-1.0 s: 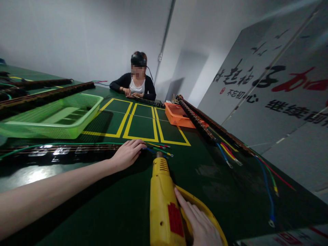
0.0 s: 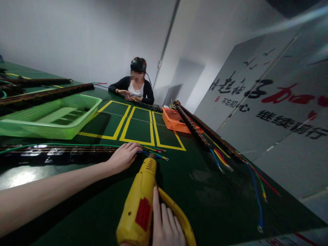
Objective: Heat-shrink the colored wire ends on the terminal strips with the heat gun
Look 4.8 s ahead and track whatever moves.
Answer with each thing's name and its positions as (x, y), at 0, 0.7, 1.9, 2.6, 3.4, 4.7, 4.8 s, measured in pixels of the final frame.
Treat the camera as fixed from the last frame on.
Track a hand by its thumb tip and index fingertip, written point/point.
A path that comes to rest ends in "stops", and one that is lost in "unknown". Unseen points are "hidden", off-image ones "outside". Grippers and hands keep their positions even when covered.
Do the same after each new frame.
yellow heat gun: (141, 201) (147, 200) (133, 204) (162, 200) (137, 202) (162, 195) (159, 196)
right hand: outside/(157, 194) (139, 237)/(161, 189) (126, 231)/(151, 194) (154, 238)/(177, 192) outside/(153, 194) (152, 238)/(176, 188) (148, 237)/(174, 189)

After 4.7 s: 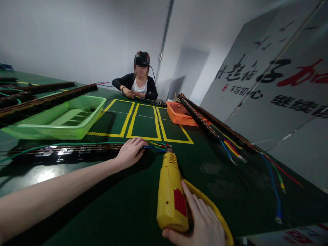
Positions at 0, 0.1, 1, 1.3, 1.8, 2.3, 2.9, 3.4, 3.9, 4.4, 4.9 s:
yellow heat gun: (172, 189) (170, 190) (155, 193) (168, 188) (159, 188) (143, 191) (163, 186) (153, 186) (143, 185) (161, 180) (149, 188)
right hand: (166, 229)/(186, 182) (162, 228)/(184, 183) outside/(169, 183) (160, 228)/(182, 180) (145, 225)/(174, 181) (123, 241)/(160, 182) (153, 222)/(178, 179) (137, 222)/(168, 178) (123, 231)/(158, 176) (149, 214)/(173, 172) (130, 234)/(163, 179)

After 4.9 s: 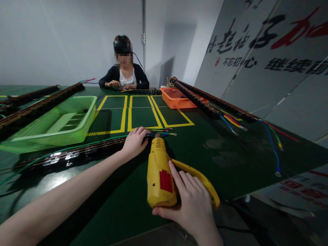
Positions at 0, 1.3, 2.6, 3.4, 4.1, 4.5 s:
yellow heat gun: (160, 172) (187, 177) (182, 167) (156, 173) (181, 164) (169, 168)
black terminal strip with colored wires: (90, 150) (92, 151) (90, 152) (87, 152) (84, 154) (84, 154)
left hand: (147, 138)/(150, 134) (153, 134)/(156, 130) (151, 125)/(154, 133) (150, 123)/(154, 128) (150, 123)/(152, 133) (150, 124)/(153, 133)
right hand: (153, 212)/(172, 162) (180, 212)/(195, 163) (175, 196)/(189, 155) (149, 216)/(164, 158) (175, 191)/(190, 152) (161, 199)/(178, 154)

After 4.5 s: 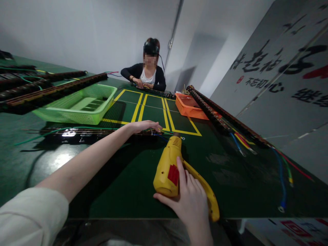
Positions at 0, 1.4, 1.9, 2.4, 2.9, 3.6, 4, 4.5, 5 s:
yellow heat gun: (170, 167) (177, 167) (155, 171) (163, 170) (179, 166) (159, 171) (163, 170) (181, 167) (166, 168)
right hand: (155, 194)/(181, 157) (165, 192)/(188, 158) (139, 205)/(167, 159) (149, 203)/(174, 158) (167, 188)/(190, 158) (144, 205)/(168, 160) (150, 205)/(173, 159) (169, 190)/(191, 157) (152, 197)/(177, 158)

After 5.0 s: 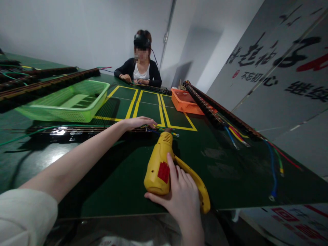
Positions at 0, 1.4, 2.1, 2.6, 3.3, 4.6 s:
yellow heat gun: (160, 164) (175, 161) (152, 167) (166, 162) (171, 162) (142, 164)
left hand: (155, 121)/(157, 128) (155, 122)/(158, 127) (155, 122)/(157, 125) (155, 126)/(158, 126) (152, 124)/(150, 125) (150, 123)/(153, 122)
right hand: (146, 193)/(171, 154) (161, 185)/(185, 152) (137, 201)/(161, 156) (154, 194)/(176, 154) (157, 188)/(181, 153) (130, 197)/(151, 153)

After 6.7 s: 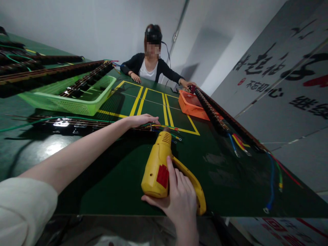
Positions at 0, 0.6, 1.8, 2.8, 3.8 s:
yellow heat gun: (158, 166) (150, 166) (157, 167) (148, 177) (151, 174)
right hand: (144, 196)/(171, 158) (136, 199)/(160, 158) (141, 200)/(168, 159) (158, 209)/(170, 175) (165, 191)/(175, 183)

